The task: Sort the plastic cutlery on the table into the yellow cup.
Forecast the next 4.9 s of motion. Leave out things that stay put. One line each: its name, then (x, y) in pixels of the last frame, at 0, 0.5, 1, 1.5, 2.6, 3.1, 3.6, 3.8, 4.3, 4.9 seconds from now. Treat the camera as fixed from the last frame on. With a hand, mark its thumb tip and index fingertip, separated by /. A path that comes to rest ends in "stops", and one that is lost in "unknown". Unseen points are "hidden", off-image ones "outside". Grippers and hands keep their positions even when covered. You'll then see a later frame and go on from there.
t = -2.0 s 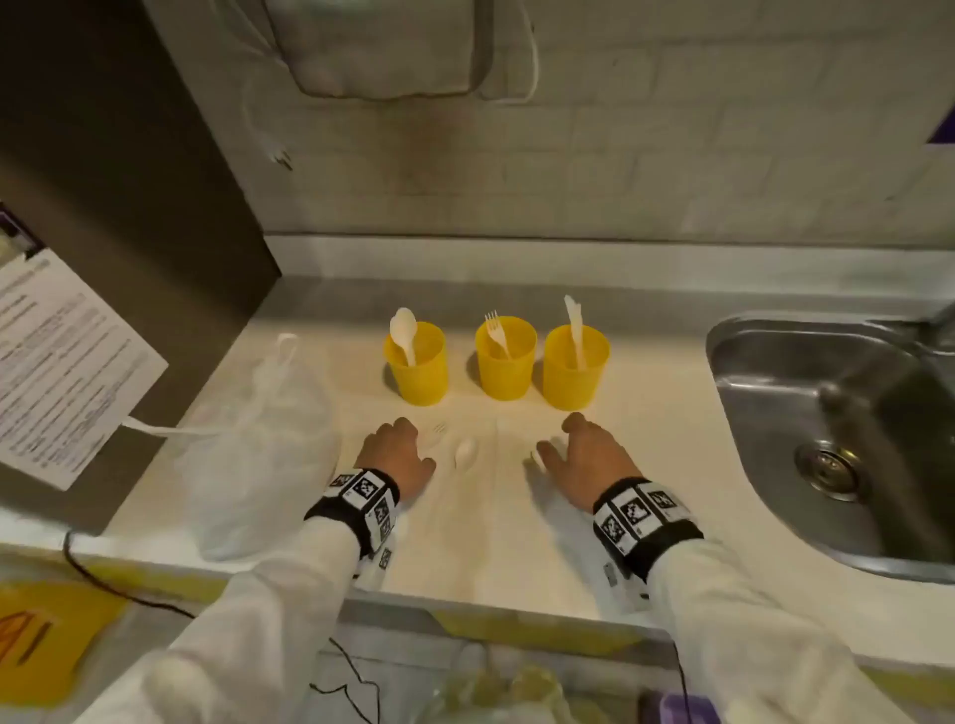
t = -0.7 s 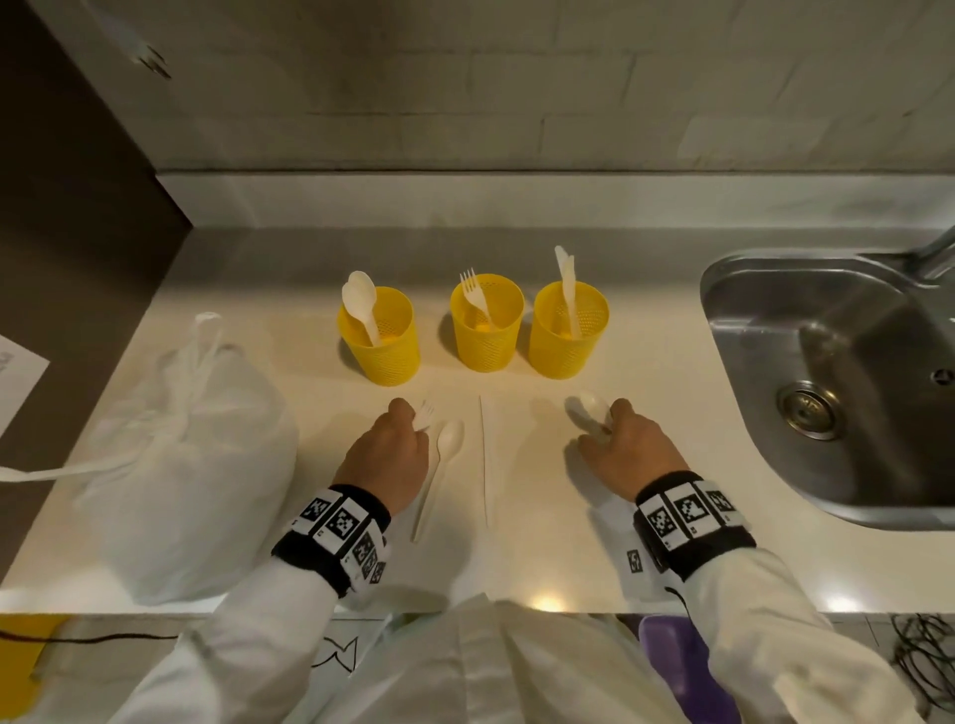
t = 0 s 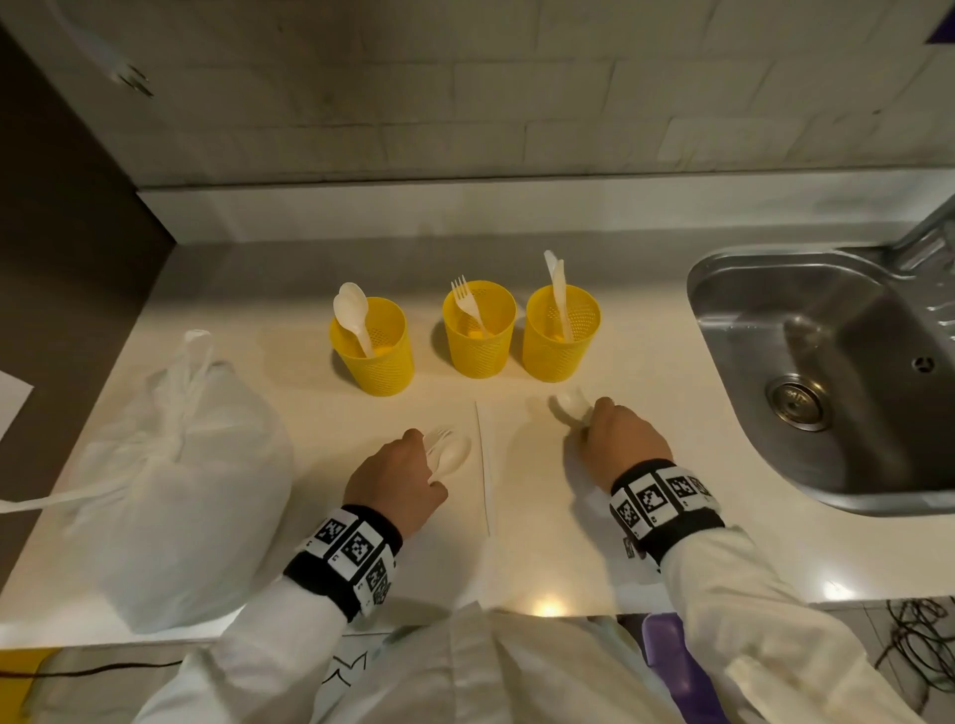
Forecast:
white plastic fork: (433, 448) hidden hidden hidden (389, 332) (384, 299) (422, 284) (435, 290) (456, 272) (508, 278)
white plastic spoon: (449, 460) (420, 432) (414, 401) (410, 404) (391, 350) (388, 324) (438, 306) (453, 313) (470, 309) (512, 305)
white plastic spoon: (576, 409) (507, 401) (470, 428) (497, 385) (378, 359) (356, 317) (379, 290) (388, 294) (404, 284) (455, 284)
white plastic knife: (483, 466) (483, 466) (468, 436) (490, 390) hidden (363, 309) (395, 276) (410, 284) (430, 265) (474, 258)
left hand: (439, 480)/(419, 459) (416, 435)/(409, 457) (423, 411)/(428, 432) (413, 419)/(435, 420) (403, 339)/(428, 363) (387, 302)/(432, 316) (420, 284)/(456, 291) (429, 291)/(464, 291) (436, 296)/(452, 282) (482, 299)/(493, 301)
right hand: (580, 423)/(596, 426) (511, 419)/(517, 429) (482, 459)/(490, 439) (498, 406)/(502, 419) (409, 421)/(403, 380) (409, 413)/(422, 455) (439, 407)/(453, 430) (453, 426)/(461, 447) (542, 326)/(532, 319) (524, 243)/(499, 263)

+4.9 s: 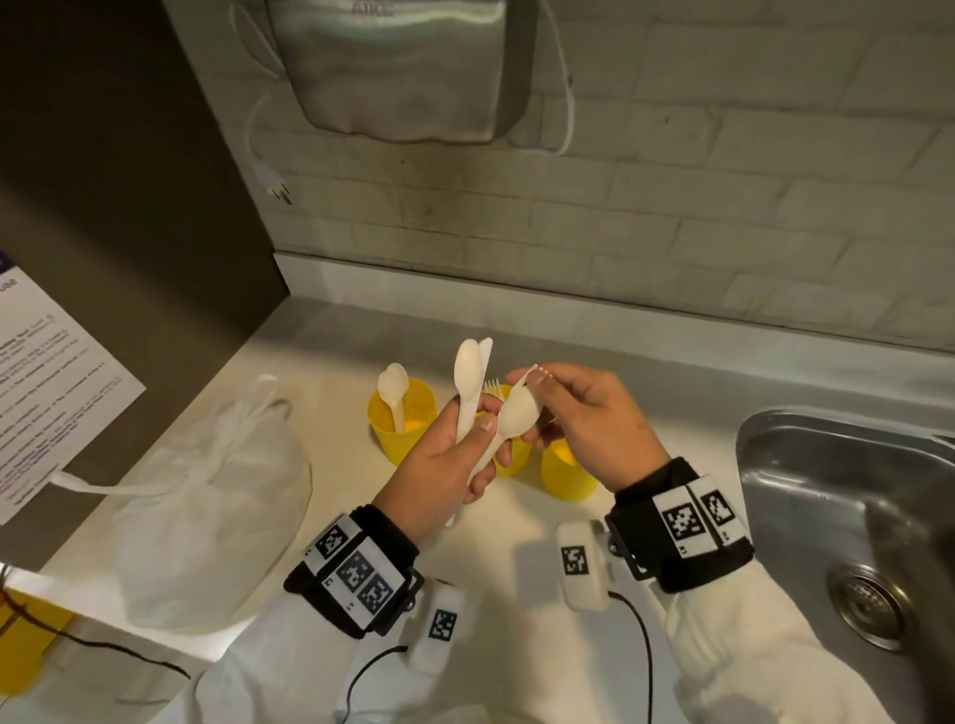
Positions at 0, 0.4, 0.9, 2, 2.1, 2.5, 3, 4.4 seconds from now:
white plastic fork: (515, 400) (512, 397) (546, 381) hidden hidden hidden hidden hidden
white plastic spoon: (503, 430) (493, 433) (454, 419) (464, 426) (469, 431) (476, 435) (484, 444) (475, 413)
white plastic spoon: (467, 394) (467, 395) (430, 393) (441, 404) (447, 404) (452, 407) (459, 409) (472, 412)
white plastic knife: (479, 381) (486, 379) (448, 381) (461, 388) (466, 389) (476, 394) (497, 388) (514, 374)
left hand: (486, 413)/(500, 416) (484, 398)/(510, 427) (444, 401)/(484, 411) (454, 416)/(486, 427) (460, 420)/(483, 430) (463, 424)/(495, 441) (468, 431)/(490, 455) (479, 427)/(482, 454)
right hand: (534, 374)/(508, 387) (531, 375)/(503, 377) (583, 345)/(559, 336) (491, 371)/(471, 382) (486, 376)/(470, 393) (482, 374)/(483, 397) (516, 350)/(494, 373) (488, 380)/(491, 400)

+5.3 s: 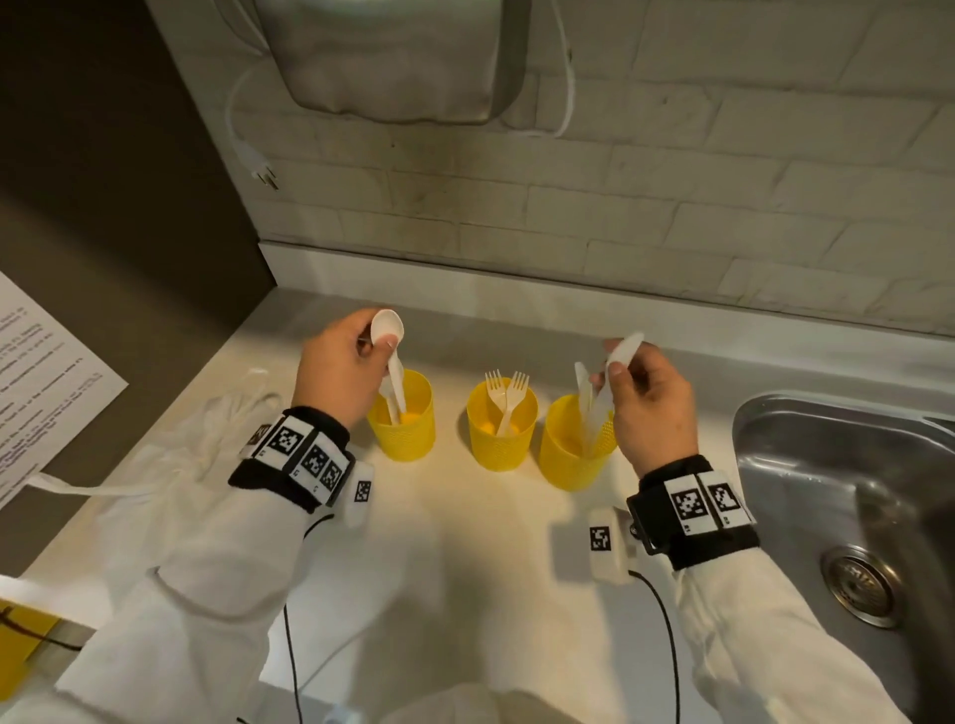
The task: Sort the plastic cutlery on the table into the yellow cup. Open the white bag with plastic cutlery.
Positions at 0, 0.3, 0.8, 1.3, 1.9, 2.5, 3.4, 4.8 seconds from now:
white bag of cutlery: (182, 485) (182, 485) (182, 485) (187, 506) (226, 560) (445, 564) (455, 576) (459, 541)
white plastic spoon: (392, 358) (399, 383) (409, 388) stops
white plastic spoon: (391, 355) (399, 380) (392, 384) stops
white plastic knife: (609, 385) (596, 400) (584, 403) (572, 407) stops
left hand: (387, 335)/(386, 313) (397, 368)/(398, 345) (341, 363)/(325, 337) (184, 444)/(155, 434) (264, 486)/(257, 498) (443, 523)/(434, 518) (462, 510)/(454, 512) (330, 375)/(310, 414)
right hand: (616, 363)/(607, 344) (595, 398)/(590, 371) (507, 376)/(516, 327) (248, 491)/(282, 431) (302, 506)/(315, 459) (499, 510)/(493, 461) (482, 534)/(472, 502) (611, 421)/(609, 415)

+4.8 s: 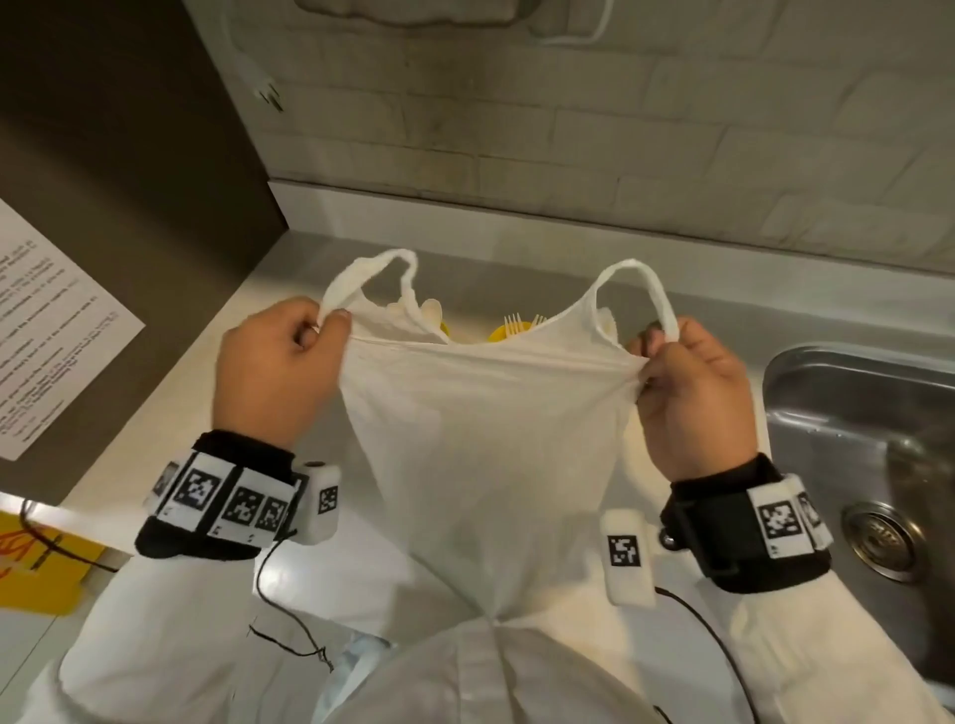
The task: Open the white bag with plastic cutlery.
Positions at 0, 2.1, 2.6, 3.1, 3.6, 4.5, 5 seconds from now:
white bag of cutlery: (489, 448) (452, 456) (447, 461) (455, 472) (455, 459) (441, 450) (456, 453)
right hand: (640, 364)/(640, 355) (607, 395)/(607, 422) (606, 392)/(580, 365) (564, 394)/(584, 368) (591, 369)/(564, 377) (607, 376)/(583, 361) (547, 391)/(530, 383)

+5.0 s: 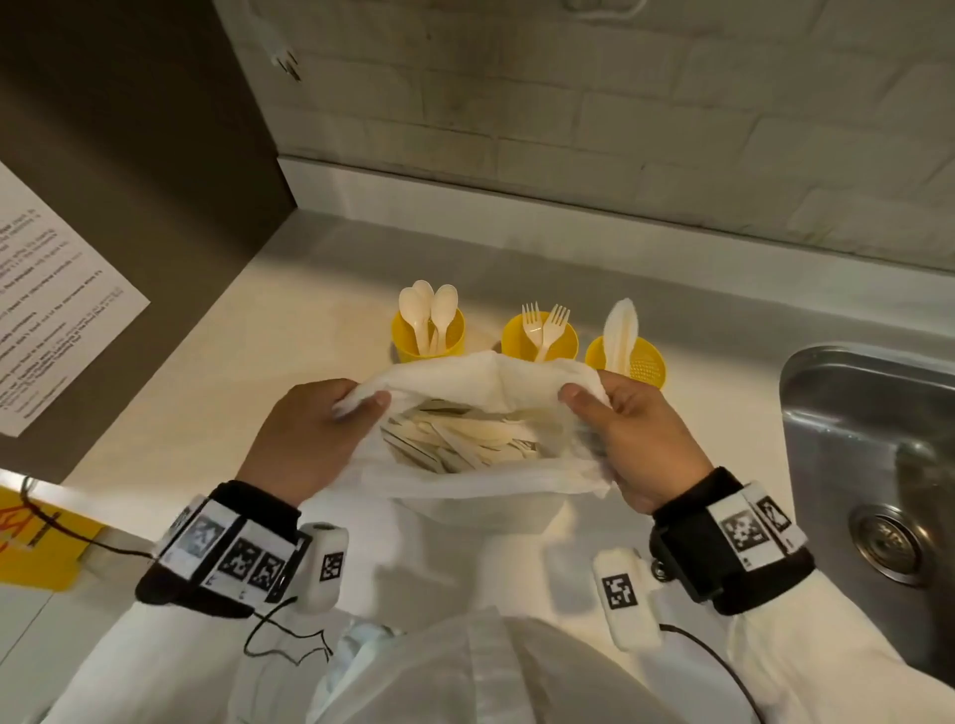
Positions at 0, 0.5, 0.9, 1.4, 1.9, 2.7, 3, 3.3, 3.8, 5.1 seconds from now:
white bag of cutlery: (477, 445) (468, 451) (477, 461) (477, 462) (478, 468) (472, 486) (489, 482) (484, 467) (470, 491) (483, 487)
left hand: (386, 392)/(362, 427) (396, 388)/(400, 388) (368, 392)/(388, 395) (373, 449)/(385, 442) (353, 427)/(368, 432) (400, 430)/(382, 450) (468, 434)/(441, 437) (396, 414)/(408, 426) (382, 478)/(390, 468) (404, 421)/(412, 402)
right hand: (569, 383)/(551, 375) (558, 429)/(578, 389) (592, 416)/(581, 410) (578, 475)/(579, 452) (598, 467)/(569, 429) (580, 423)/(595, 434) (528, 474)/(558, 519) (577, 452)/(554, 420) (571, 435)/(593, 433) (584, 420)/(579, 432)

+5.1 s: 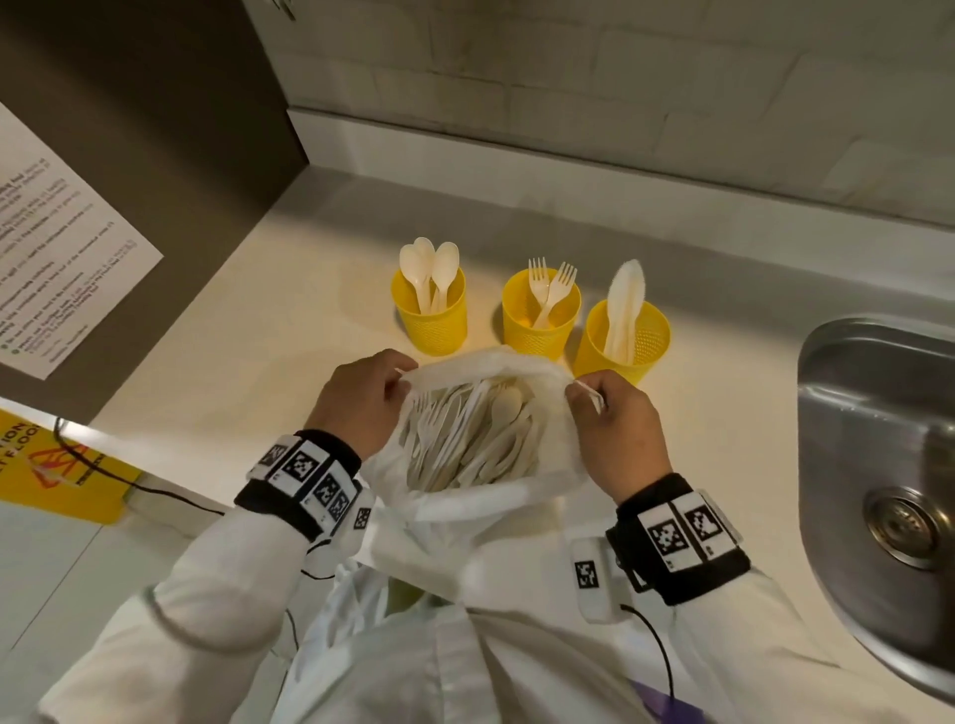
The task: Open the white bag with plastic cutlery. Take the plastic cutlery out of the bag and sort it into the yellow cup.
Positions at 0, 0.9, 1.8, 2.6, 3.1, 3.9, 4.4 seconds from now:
white bag of cutlery: (475, 445) (477, 467) (471, 480) (469, 462) (470, 454) (468, 467) (464, 471)
left hand: (401, 379)/(410, 360) (442, 352)/(442, 371) (420, 432)/(386, 442) (358, 450)/(371, 441) (426, 363)/(424, 379) (366, 492)/(379, 469) (439, 495)/(399, 475)
right hand: (579, 384)/(573, 396) (550, 382)/(551, 393) (562, 433)/(575, 460) (585, 472)/(586, 441) (561, 366)/(549, 386) (557, 522)/(549, 492) (521, 452)/(533, 464)

